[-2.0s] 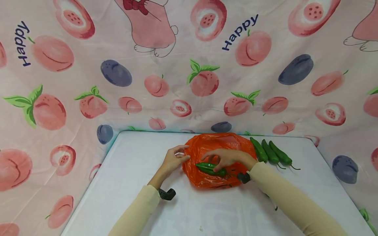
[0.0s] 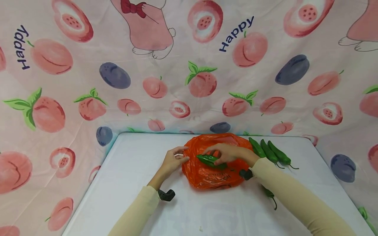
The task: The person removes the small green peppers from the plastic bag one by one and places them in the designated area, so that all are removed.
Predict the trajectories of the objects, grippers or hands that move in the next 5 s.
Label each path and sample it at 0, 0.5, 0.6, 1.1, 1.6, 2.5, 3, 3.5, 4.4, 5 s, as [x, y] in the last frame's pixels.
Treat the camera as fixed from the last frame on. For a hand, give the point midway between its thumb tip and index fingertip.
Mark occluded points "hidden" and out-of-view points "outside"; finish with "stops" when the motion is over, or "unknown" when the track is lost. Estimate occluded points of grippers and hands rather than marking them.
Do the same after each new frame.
small green pepper: [211, 161] [212, 155] [213, 154] [216, 149] [227, 146] [249, 149] [263, 154] [273, 160] [281, 174] [280, 181]
right hand: [209, 160] [209, 153] [210, 152] [214, 146] [225, 143] [248, 147] [263, 151] [272, 156] [280, 169] [278, 175]

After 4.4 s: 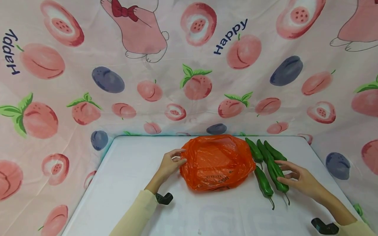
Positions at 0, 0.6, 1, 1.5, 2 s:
small green pepper: [277, 174] [276, 181] stops
right hand: [276, 169] [275, 175] stops

